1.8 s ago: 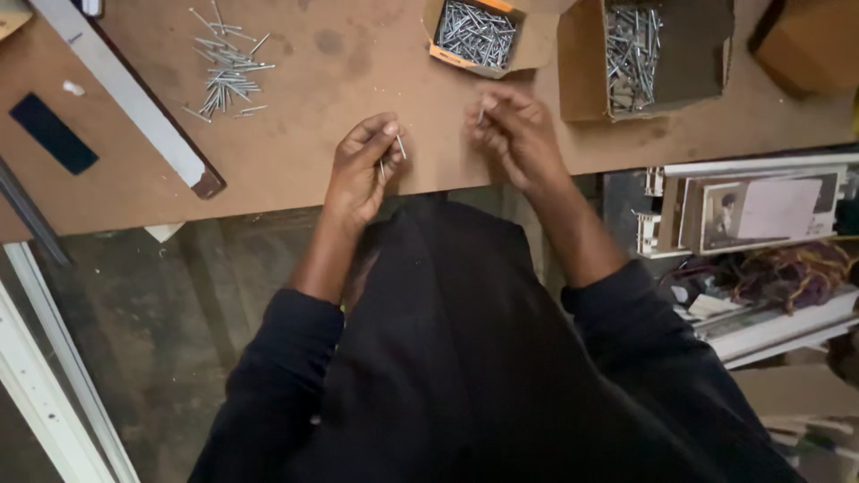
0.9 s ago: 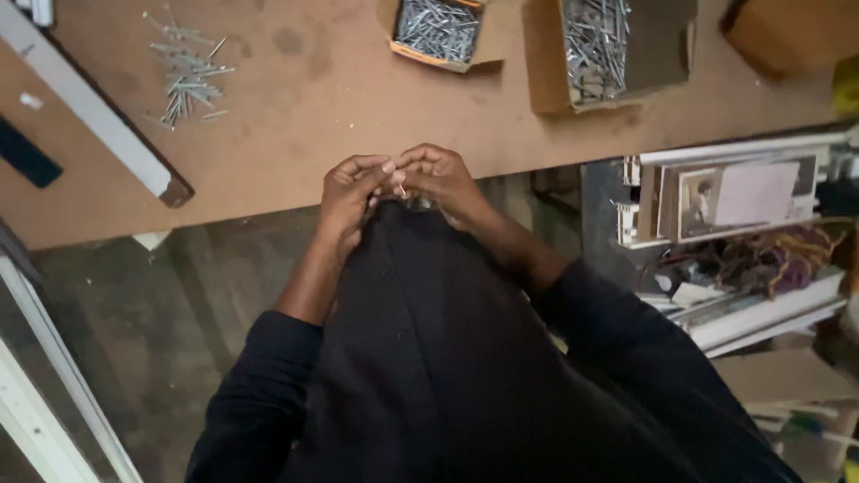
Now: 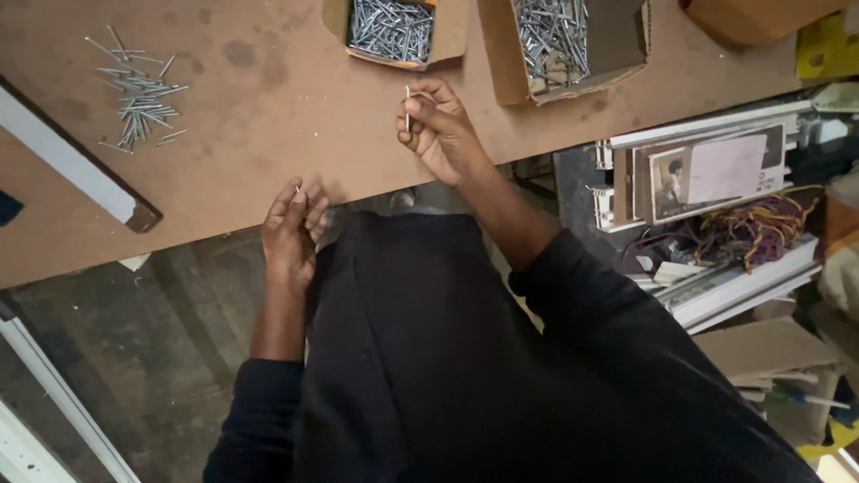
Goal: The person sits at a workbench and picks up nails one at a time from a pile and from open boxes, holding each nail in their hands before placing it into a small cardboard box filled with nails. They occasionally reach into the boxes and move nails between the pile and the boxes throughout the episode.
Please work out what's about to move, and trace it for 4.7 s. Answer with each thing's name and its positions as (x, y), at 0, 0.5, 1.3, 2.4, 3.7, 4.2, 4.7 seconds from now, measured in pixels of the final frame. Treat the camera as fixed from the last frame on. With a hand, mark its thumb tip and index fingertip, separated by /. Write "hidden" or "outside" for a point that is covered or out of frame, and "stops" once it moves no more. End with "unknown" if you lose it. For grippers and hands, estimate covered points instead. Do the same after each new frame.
silver nail: (407, 110) (371, 91) (278, 180) hidden hidden hidden hidden
silver nail: (298, 189) (276, 194) (266, 199) hidden hidden hidden hidden
left hand: (299, 195)/(298, 180) (265, 174)/(268, 163) (249, 177)/(246, 169) (259, 191)/(255, 190) outside outside outside
right hand: (412, 101)/(412, 84) (380, 87)/(376, 65) (277, 172)/(269, 155) (275, 211)/(272, 203) (182, 208)/(182, 202) (105, 245)/(104, 239) (83, 256)/(82, 252)

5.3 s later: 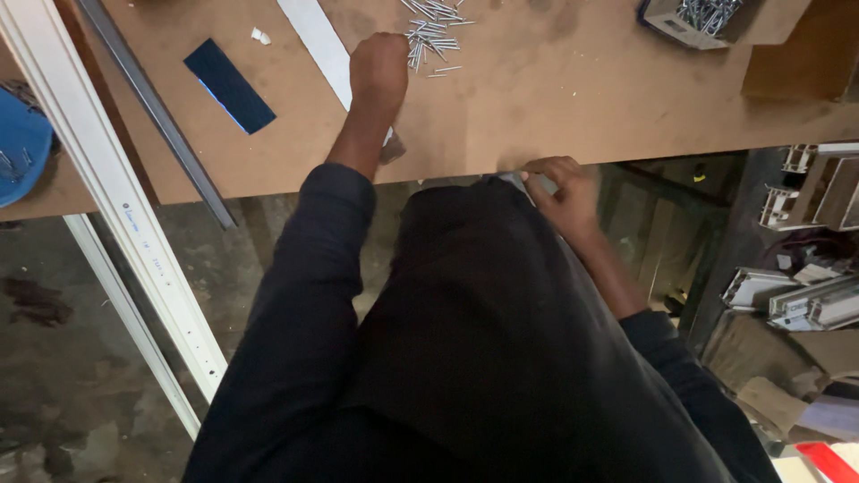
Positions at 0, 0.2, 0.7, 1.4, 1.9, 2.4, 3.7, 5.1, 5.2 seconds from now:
silver nail: hidden hidden hidden (527, 100) (683, 93) outside hidden hidden hidden
silver nail: hidden hidden hidden hidden hidden (709, 119) (765, 146) (792, 129) (794, 128)
silver nail: hidden hidden hidden hidden (622, 118) (707, 99) (750, 133) (754, 139) (750, 130)
left hand: (392, 48)/(399, 47) (404, 53)/(401, 43) (411, 57)/(407, 45) (514, 113)/(519, 103) (626, 100)/(626, 92) (716, 112)/(709, 98) (764, 142)/(752, 129) (764, 146)/(757, 137) (760, 137)/(752, 126)
right hand: (525, 174)/(528, 168) (527, 175)/(530, 169) (530, 173)/(533, 170) (558, 99)/(547, 88) (706, 81)/(693, 78) outside (777, 153)/(777, 137) (796, 136)/(784, 128) (818, 117)/(808, 109)

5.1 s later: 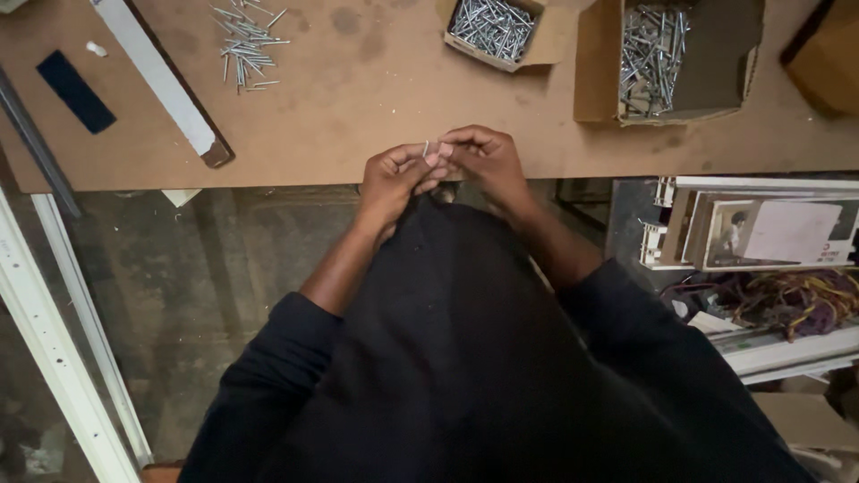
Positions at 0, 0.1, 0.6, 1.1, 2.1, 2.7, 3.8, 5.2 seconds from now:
silver nail: (425, 149) (418, 139) (383, 144) (424, 146) hidden hidden hidden hidden
silver nail: hidden hidden hidden hidden hidden hidden (142, 17) (379, 152)
left hand: (430, 155)/(437, 148) (421, 146)/(429, 137) (389, 154)/(386, 138) (416, 155)/(423, 145) (337, 170)/(345, 162) (247, 134)/(258, 129) (147, 16)/(143, 12) (370, 158)/(380, 148)
right hand: (449, 144)/(445, 137) (470, 127)/(468, 120) outside (444, 140)/(436, 133) (535, 51)/(531, 45) (391, 25)/(431, 8) (276, 128)/(287, 129) outside

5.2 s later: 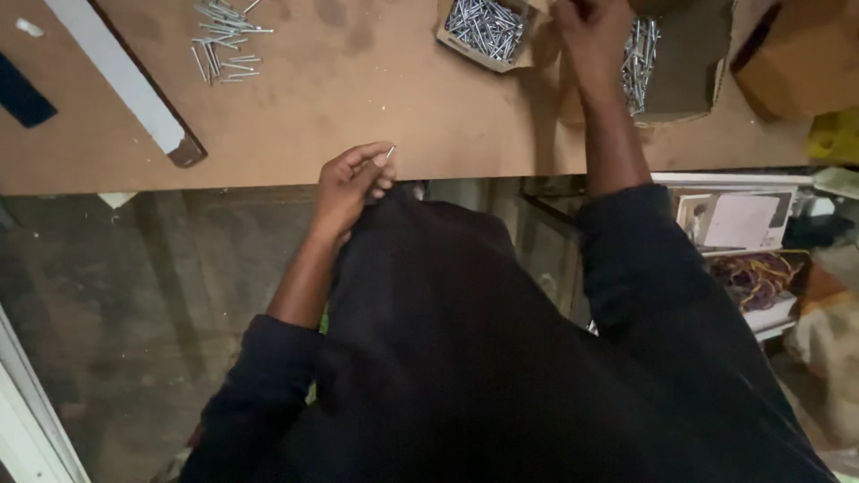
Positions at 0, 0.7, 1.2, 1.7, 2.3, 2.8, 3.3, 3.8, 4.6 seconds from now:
silver nail: (389, 153) (454, 157) (488, 55) hidden hidden hidden hidden hidden hidden
left hand: (382, 159)/(389, 148) (442, 174)/(438, 167) (389, 170)/(390, 164) (306, 155)/(307, 150) (172, 43)/(135, 28) (171, 42)/(150, 34) (155, 50)/(159, 49) (190, 43)/(194, 41) (423, 118)/(424, 106)
right hand: outside (463, 160)/(454, 156) (496, 39)/(493, 42) (475, 26)/(469, 34) (407, 151)/(403, 149) (400, 149)/(398, 146) (443, 162)/(439, 160) (449, 144)/(442, 147) (439, 141)/(441, 131)

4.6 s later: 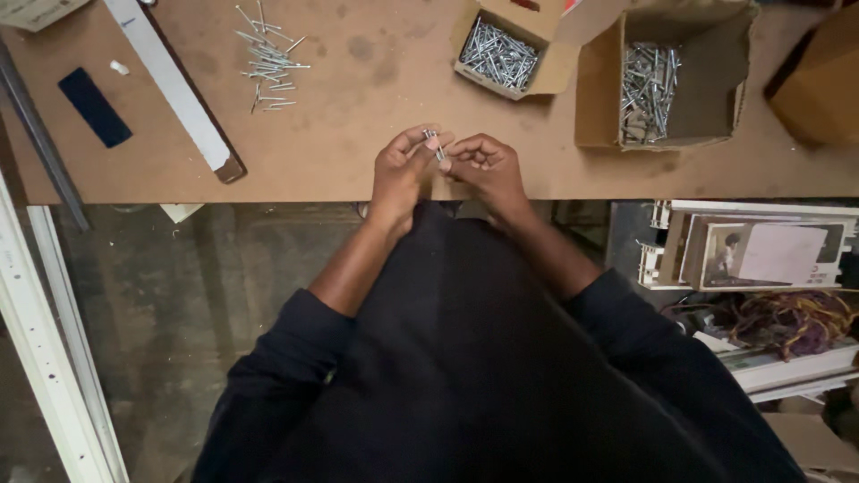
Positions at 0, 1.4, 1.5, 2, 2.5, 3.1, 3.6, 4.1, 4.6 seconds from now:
silver nail: (428, 137) (442, 149) (433, 147) (403, 153) (441, 157) hidden hidden hidden hidden
left hand: (433, 141)/(436, 131) (446, 157)/(448, 146) (440, 157)/(441, 144) (409, 160)/(410, 148) (436, 160)/(432, 145) (369, 165)/(368, 152) (229, 72)/(233, 58) (196, 1)/outside (190, 4)/(192, 2)
right hand: (448, 163)/(451, 154) (460, 166)/(459, 156) (468, 148)/(467, 138) (490, 59)/(486, 47) (460, 167)/(458, 160) (559, 62)/(561, 51) (408, 178)/(412, 168) (342, 187)/(347, 181) (304, 182)/(311, 177)

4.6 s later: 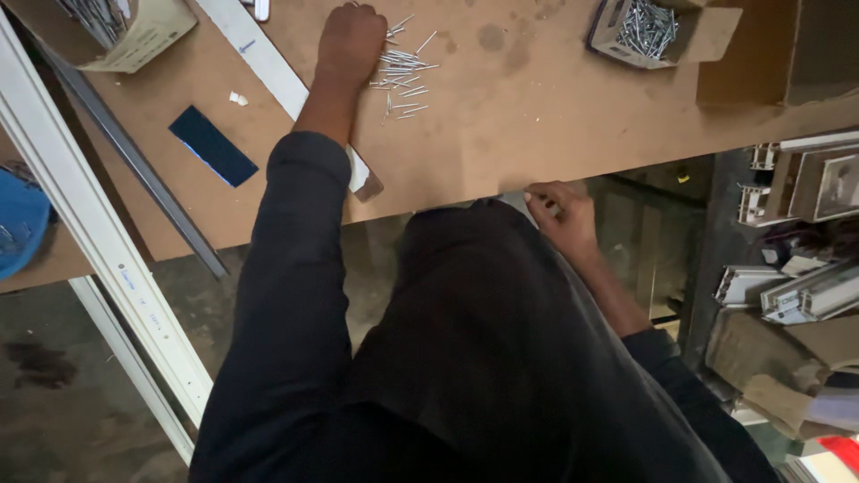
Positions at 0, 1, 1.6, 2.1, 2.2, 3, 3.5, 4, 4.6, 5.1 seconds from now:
silver nail: hidden (603, 128) (659, 79) (658, 87) (657, 89) hidden hidden hidden hidden hidden
silver nail: hidden hidden hidden (545, 199) (542, 193) (621, 157) (680, 130) hidden hidden hidden
silver nail: hidden hidden hidden (551, 192) (549, 188) (586, 167) (612, 152) (647, 132) (693, 105) hidden
left hand: (380, 27)/(382, 24) (598, 141)/(597, 137) (570, 173)/(565, 175) (552, 207)/(548, 203) (550, 205)/(546, 201) (603, 177)/(599, 175) (617, 167)/(614, 161) (595, 180)/(592, 179) (617, 184)/(608, 171) (561, 178)/(553, 170)
right hand: (529, 195)/(531, 188) (619, 143)/(609, 129) (662, 100)/(667, 79) (629, 72)/(633, 66) (647, 82)/(650, 76) (667, 124)/(660, 116) (689, 125)/(686, 117) (668, 113)/(665, 101) (704, 98)/(699, 100) (740, 43)/(726, 36)

